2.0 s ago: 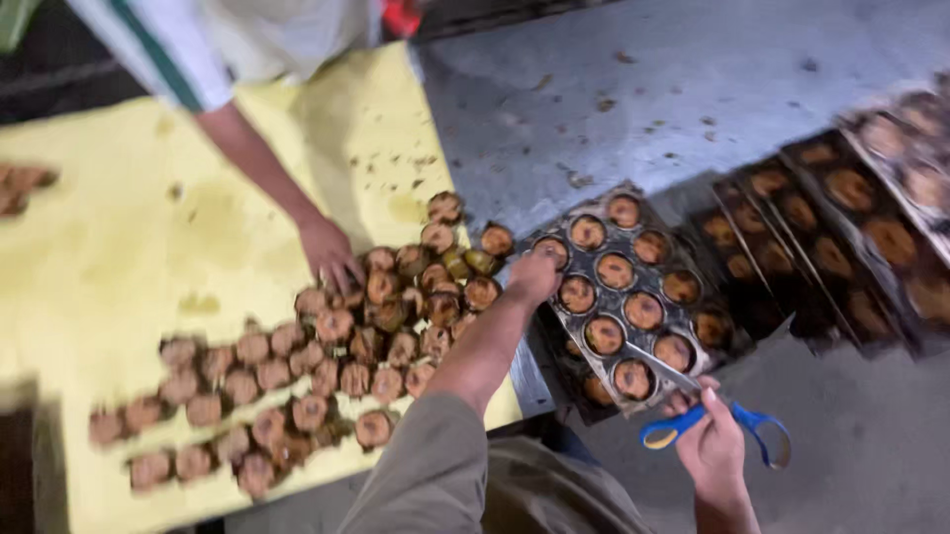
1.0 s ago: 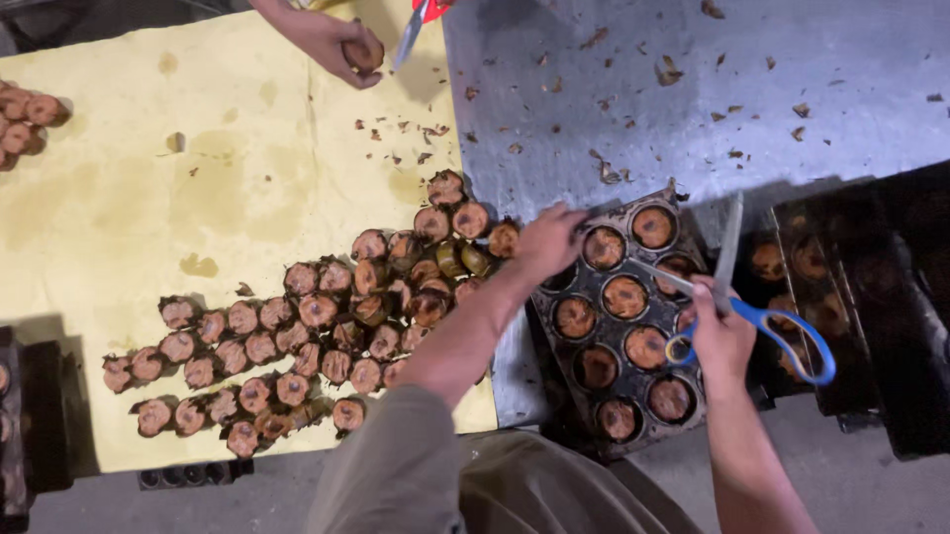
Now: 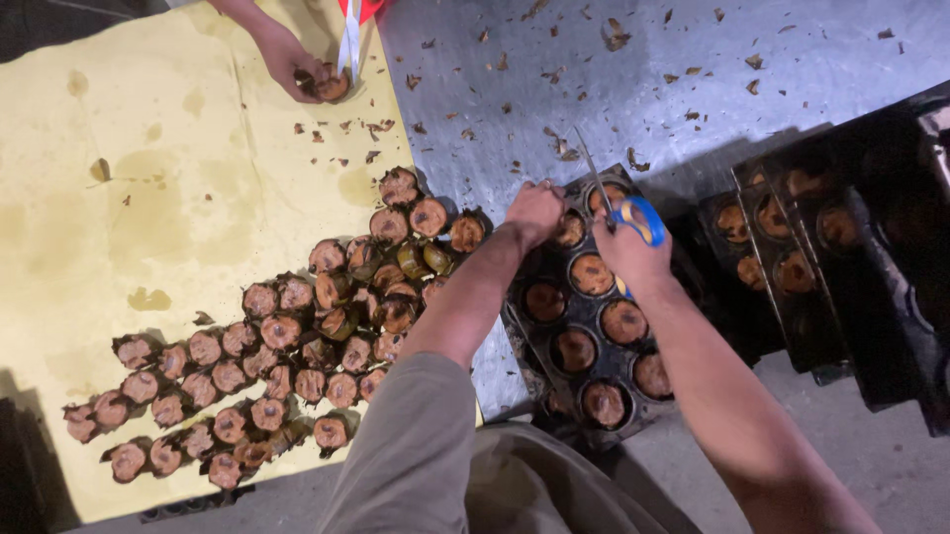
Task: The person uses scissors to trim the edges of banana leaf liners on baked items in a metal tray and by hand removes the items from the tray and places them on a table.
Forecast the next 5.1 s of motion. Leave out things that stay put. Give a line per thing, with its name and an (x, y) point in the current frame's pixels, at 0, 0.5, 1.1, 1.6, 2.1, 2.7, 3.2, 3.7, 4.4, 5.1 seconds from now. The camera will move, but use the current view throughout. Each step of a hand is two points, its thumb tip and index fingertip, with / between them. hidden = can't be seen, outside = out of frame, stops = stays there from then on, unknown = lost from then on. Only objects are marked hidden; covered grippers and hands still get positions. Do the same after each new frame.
blue-handled scissors: (617, 214) (637, 236) (615, 237) (648, 260) (623, 246) (648, 242) (610, 240) (649, 261) (644, 264) (617, 258)
left hand: (556, 223)/(557, 217) (551, 230)/(549, 220) (560, 245)/(562, 242) (560, 250)/(565, 246) (563, 244)/(563, 232) (561, 246)/(564, 238) (559, 243)/(560, 237) (564, 243)/(565, 238) (562, 247)/(561, 242) (545, 252)/(537, 237)
right hand: (597, 220)/(607, 219) (614, 240)/(623, 239) (598, 247)/(612, 245) (619, 256)/(623, 258) (600, 246)/(617, 249) (620, 247)/(635, 272) (590, 247)/(606, 259) (621, 256)/(625, 274) (619, 259)/(607, 276) (593, 260)/(611, 271)

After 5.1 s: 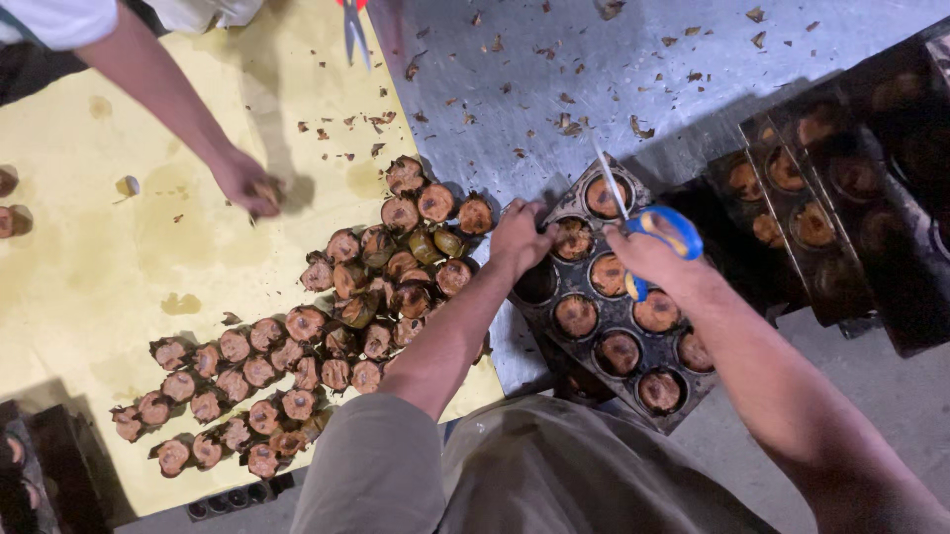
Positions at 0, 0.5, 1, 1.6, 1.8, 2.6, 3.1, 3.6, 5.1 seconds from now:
blue-handled scissors: (631, 225) (643, 229) (654, 247) (642, 228) (659, 236) (703, 315) (706, 282) (666, 219) (721, 263)
small leaf-lined cake: (572, 239) (572, 239) (565, 235) (558, 242) (566, 239) (547, 257) (327, 77) stops
left hand: (556, 228)/(547, 213) (557, 239)/(544, 216) (560, 240)/(551, 214) (551, 230)/(543, 211) (556, 231)/(548, 209) (558, 264)/(567, 236) (447, 197)/(446, 192) (602, 189)/(604, 184) (575, 216)/(573, 202)
right hand: (606, 231)/(627, 240) (615, 237)/(618, 255) (628, 247)/(635, 271) (621, 238)/(628, 257) (634, 241)/(643, 269) (677, 306)/(663, 325) (679, 267)/(667, 284) (638, 213)/(643, 228) (696, 252)/(698, 267)

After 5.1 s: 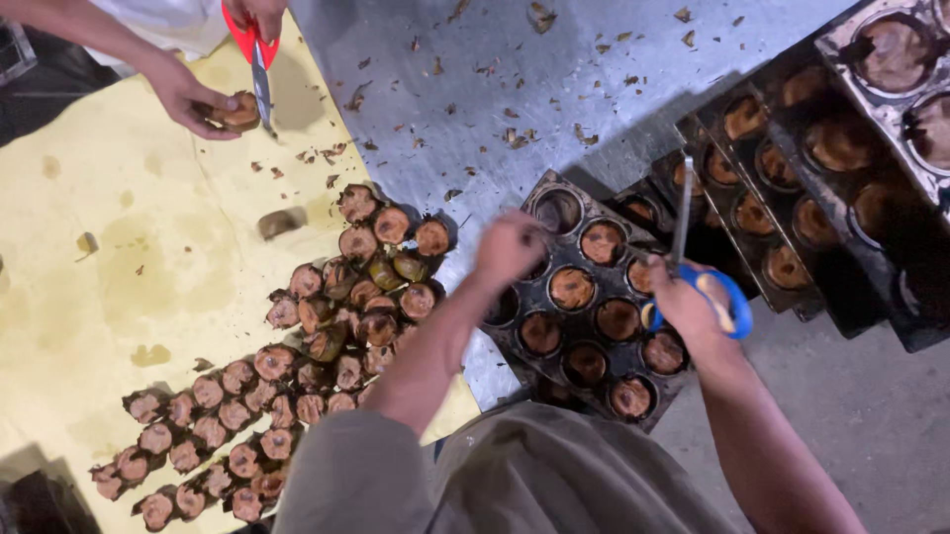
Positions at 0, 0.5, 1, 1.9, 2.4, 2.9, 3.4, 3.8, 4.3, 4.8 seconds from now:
blue-handled scissors: (678, 270) (683, 280) (675, 304) (664, 301) (682, 313) (631, 319) (606, 336) (649, 326) (622, 334) (619, 329)
small leaf-lined cake: (601, 242) (591, 255) (261, 203) stops
small leaf-lined cake: (572, 288) (572, 288) (572, 288) (579, 297) (481, 273) (313, 212) stops
small leaf-lined cake: (540, 332) (540, 332) (540, 332) (540, 332) (540, 332) (540, 332) (545, 334) (547, 342) (518, 360) (475, 393)
left hand: (533, 235)/(531, 222) (581, 265)/(595, 227) (437, 241)/(446, 243) (570, 295)/(570, 286) (495, 281)/(488, 258) (527, 337)/(528, 325) (533, 358)/(533, 348) (535, 365)/(531, 355) (524, 368)/(499, 339) (469, 387)/(464, 379)
right hand: (652, 262)/(658, 275) (656, 274)/(650, 289) (647, 296)/(643, 307) (636, 300)/(638, 316) (651, 306)/(637, 320) (606, 321)/(612, 329) (586, 340)/(602, 340) (622, 326)/(616, 342) (594, 342)/(602, 356) (590, 334)/(593, 346)

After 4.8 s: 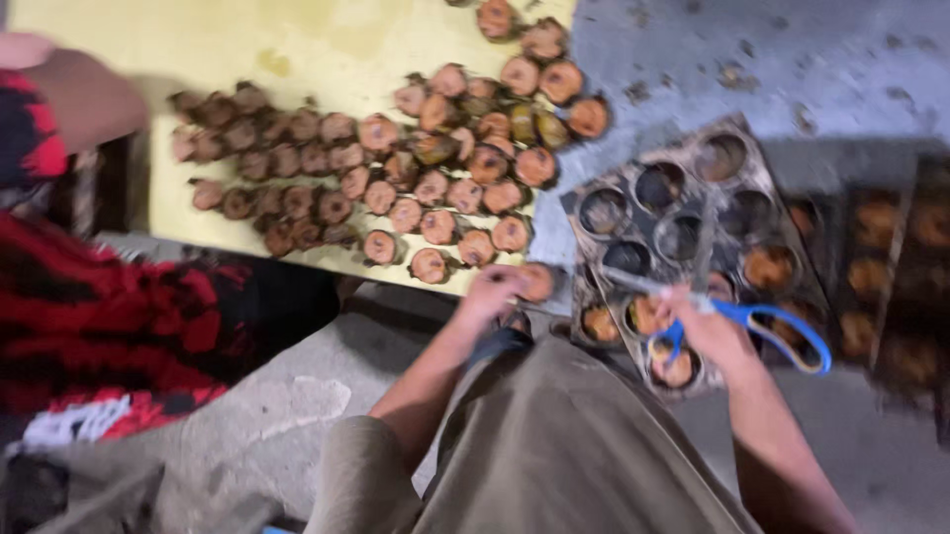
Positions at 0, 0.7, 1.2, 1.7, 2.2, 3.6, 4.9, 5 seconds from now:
blue-handled scissors: (699, 304) (843, 284) (821, 300) (821, 363) (800, 322) (812, 388) (809, 382) (814, 401)
small leaf-lined cake: (531, 282) (509, 273) stops
small leaf-lined cake: (767, 267) (767, 267) (766, 248) (551, 141) (535, 126) stops
small leaf-lined cake: (714, 289) (714, 289) (714, 289) (714, 289) (726, 282) (571, 162) stops
small leaf-lined cake: (649, 313) (649, 313) (649, 313) (649, 313) (649, 313) (648, 257) (687, 82) (687, 82)
small leaf-lined cake: (761, 331) (761, 331) (761, 331) (761, 331) (761, 331) (761, 331) (799, 337) (807, 335)
left hand: (523, 278)/(519, 272) (587, 287)/(584, 271) (740, 253)/(767, 219) (568, 176)/(573, 180) (705, 268)/(707, 260) (629, 256)/(630, 242) (718, 320)/(724, 308) (729, 313)/(731, 300)
right hand: (668, 294)/(661, 307) (827, 269)/(831, 277) (794, 278)/(782, 290) (793, 338)/(778, 350) (772, 310)/(778, 314) (775, 375)/(775, 398) (786, 361)/(774, 381) (793, 374)/(770, 381)

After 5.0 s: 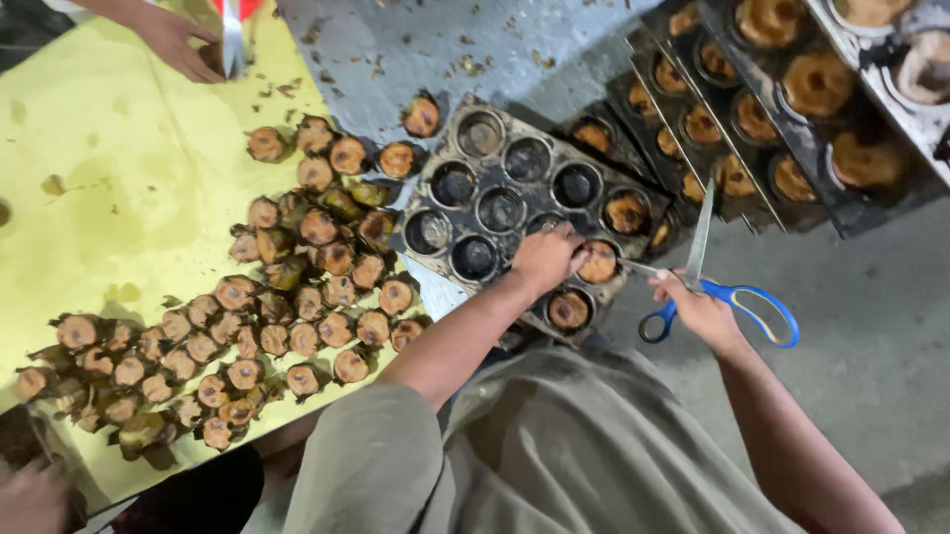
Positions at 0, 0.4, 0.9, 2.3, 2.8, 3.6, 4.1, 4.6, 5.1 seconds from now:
blue-handled scissors: (692, 285) (697, 261) (714, 239) (643, 327) (692, 291) (692, 278) (688, 260) (677, 277) (426, 381)
twelve-cup metal baking tray: (525, 223) (525, 223) (525, 223) (525, 223) (525, 223) (525, 223) (545, 218) (486, 312) outside
small leaf-lined cake: (597, 261) (566, 243) (438, 270) (438, 270) (438, 270) (414, 254) hidden hidden hidden
small leaf-lined cake: (567, 310) (567, 310) (567, 310) (561, 343) (486, 256) hidden hidden hidden hidden
left hand: (582, 259)/(579, 246) (529, 250)/(524, 235) (615, 193)/(618, 187) (563, 363)/(563, 348) (475, 262)/(473, 252) (419, 214)/(408, 207) (447, 173)/(432, 157) (392, 275)/(374, 270) outside
right hand: (662, 274)/(654, 289) (674, 248)/(682, 251) (689, 227)/(700, 229) (616, 327)/(625, 326) (663, 284)/(656, 297) (669, 269)/(650, 277) (665, 246)/(652, 256) (653, 259)/(640, 264) (410, 385)/(419, 401)

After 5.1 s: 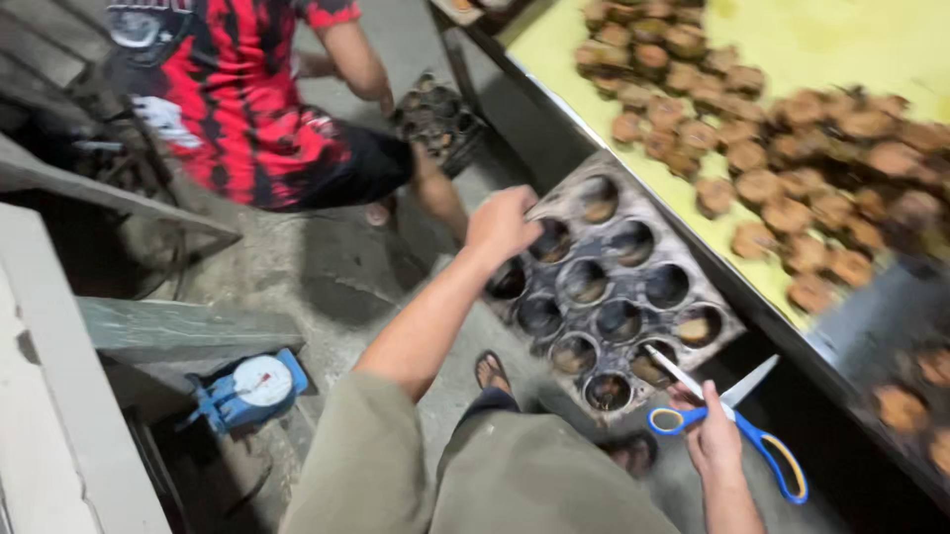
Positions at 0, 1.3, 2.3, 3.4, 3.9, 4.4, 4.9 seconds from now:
blue-handled scissors: (720, 406) (549, 233) (392, 316) outside outside outside outside
twelve-cup metal baking tray: (601, 301) (435, 194) (441, 177) hidden hidden hidden hidden
left hand: (533, 231)/(528, 215) (392, 208)/(385, 197) (324, 300)/(318, 291) (734, 511)/(743, 507) outside outside outside
right hand: (715, 389)/(685, 392) (536, 218)/(527, 236) (391, 307)/(383, 315) outside outside outside outside

